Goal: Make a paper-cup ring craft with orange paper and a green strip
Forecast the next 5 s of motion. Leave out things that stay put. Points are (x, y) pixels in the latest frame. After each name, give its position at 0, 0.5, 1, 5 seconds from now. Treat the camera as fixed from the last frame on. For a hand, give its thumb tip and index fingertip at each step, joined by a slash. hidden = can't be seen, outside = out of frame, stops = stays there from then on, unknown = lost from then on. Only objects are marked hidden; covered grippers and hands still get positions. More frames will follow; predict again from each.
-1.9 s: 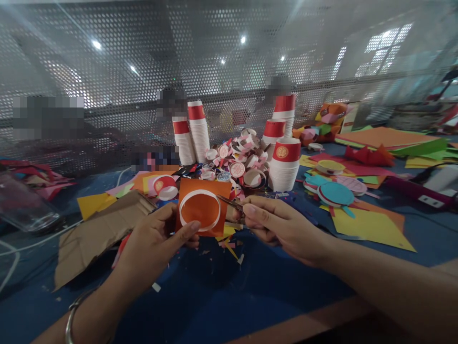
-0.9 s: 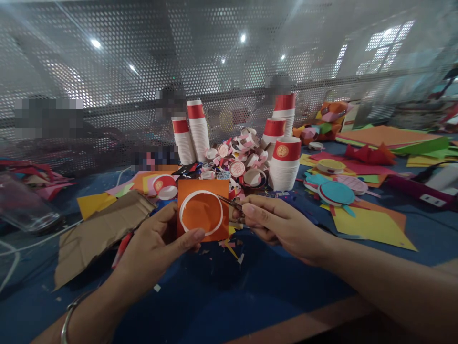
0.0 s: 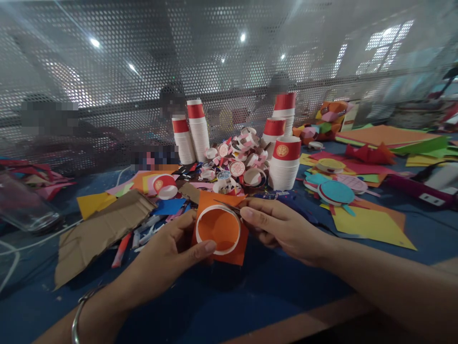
left hand: (220, 241)/(222, 222) (220, 241)/(222, 223) (219, 241)/(219, 225) (209, 207)/(196, 193)

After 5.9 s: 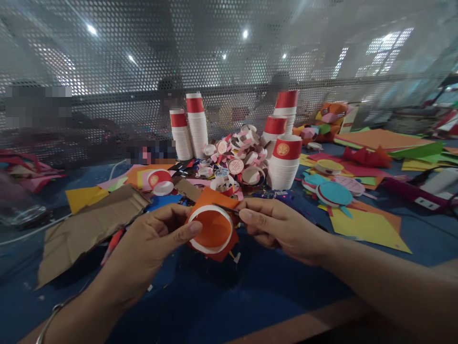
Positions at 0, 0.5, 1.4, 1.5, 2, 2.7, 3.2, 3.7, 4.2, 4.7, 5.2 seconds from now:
white paper-cup ring with orange paper backing: (211, 228) (208, 233) (206, 233) (207, 235) (209, 227) (209, 225) (208, 227) (208, 230) (209, 233) (209, 236) (209, 239)
left hand: (206, 218)/(203, 216) (202, 220)/(201, 217) (206, 220)/(200, 217) (202, 215)/(200, 213) (204, 241)/(197, 232) (201, 226)/(208, 216) (199, 227)/(206, 214) (201, 223)/(210, 216) (204, 233)/(211, 217) (203, 229)/(211, 217) (202, 229)/(210, 220)

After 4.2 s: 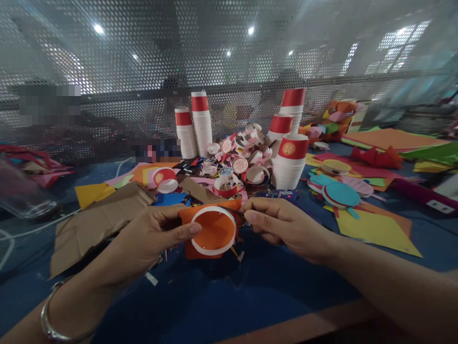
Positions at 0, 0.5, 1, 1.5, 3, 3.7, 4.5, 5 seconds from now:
small metal scissors: (241, 215) (241, 216) (240, 219) (240, 219) (239, 222) (241, 215) (234, 216) (230, 213)
left hand: (209, 230)/(216, 215) (207, 226)/(215, 215) (207, 226)/(214, 218) (208, 227)/(214, 219) (207, 226)/(203, 224) (204, 218)/(203, 220) (204, 220)/(205, 221) unknown
right hand: (242, 211)/(248, 225) (242, 212)/(246, 227) (240, 216)/(246, 228) (241, 217)/(249, 231) (240, 220)/(244, 232) (243, 213)/(245, 224) (235, 213)/(238, 229) (231, 210)/(234, 228)

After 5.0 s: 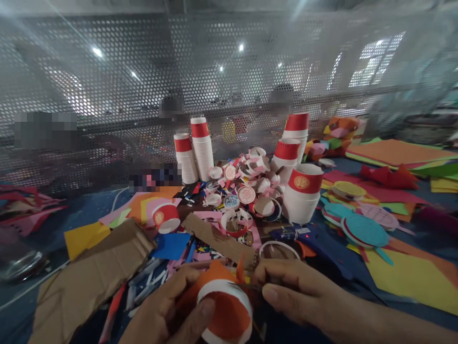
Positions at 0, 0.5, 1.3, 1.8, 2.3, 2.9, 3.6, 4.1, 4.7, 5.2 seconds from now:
white paper-cup ring with orange paper backing: (227, 311) (229, 306) (237, 305) (236, 307) (231, 301) (232, 308) (234, 316) stops
small metal scissors: (254, 286) (259, 277) (263, 285) (264, 286) (264, 282) (263, 285) (263, 286) stops
right hand: (258, 290)/(259, 304) (260, 274)/(259, 289) (268, 286)/(272, 300) (270, 290)/(278, 304) (270, 285)/(276, 299) (268, 289)/(280, 303) (267, 290)/(272, 305) (265, 292)/(268, 308) (266, 290)/(272, 308) (265, 293)/(274, 308)

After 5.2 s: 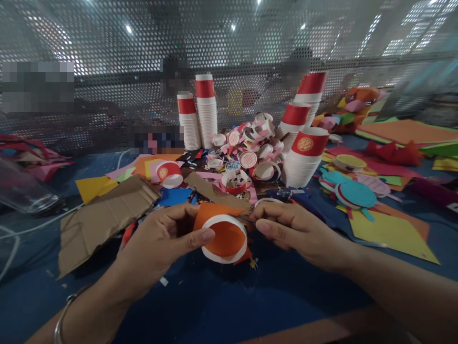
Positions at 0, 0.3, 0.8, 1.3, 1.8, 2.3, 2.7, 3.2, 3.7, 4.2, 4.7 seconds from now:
white paper-cup ring with orange paper backing: (224, 238) (224, 237) (224, 240) (224, 241) (223, 234) (225, 236) (225, 239) (225, 242) (226, 240) (222, 240) (216, 231)
left hand: (218, 232)/(220, 215) (220, 232)/(219, 218) (221, 231)/(219, 218) (224, 231)/(221, 217) (218, 232)/(214, 230) (220, 235)/(218, 229) (220, 235)/(219, 226) (220, 235)/(220, 226) (223, 249)/(227, 230) (222, 232)/(222, 234) (217, 225)/(215, 226)

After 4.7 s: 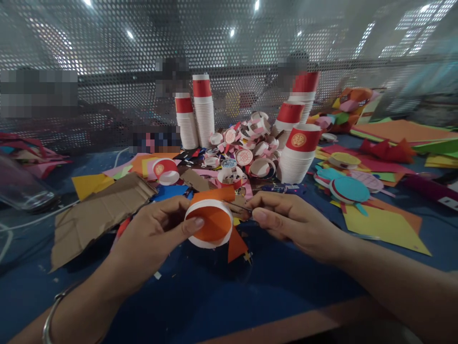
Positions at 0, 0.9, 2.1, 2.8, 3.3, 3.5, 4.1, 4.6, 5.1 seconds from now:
white paper-cup ring with orange paper backing: (209, 224) (224, 235) (225, 233) (227, 233) (225, 232) (226, 232) (225, 233) (230, 234) (229, 233)
left hand: (209, 216)/(208, 219) (223, 228)/(224, 229) (219, 220)/(223, 221) (221, 222)/(220, 227) (219, 219)/(218, 226) (220, 220)/(217, 228) (220, 221)/(220, 227) (222, 223)/(219, 230) (221, 224)/(221, 225)
right hand: (249, 210)/(251, 223) (248, 218)/(240, 227) (252, 212)/(247, 224) (252, 216)/(253, 225) (252, 211)/(253, 224) (252, 213)/(254, 225) (250, 214)/(247, 224) (250, 214)/(254, 225) (251, 213)/(244, 221)

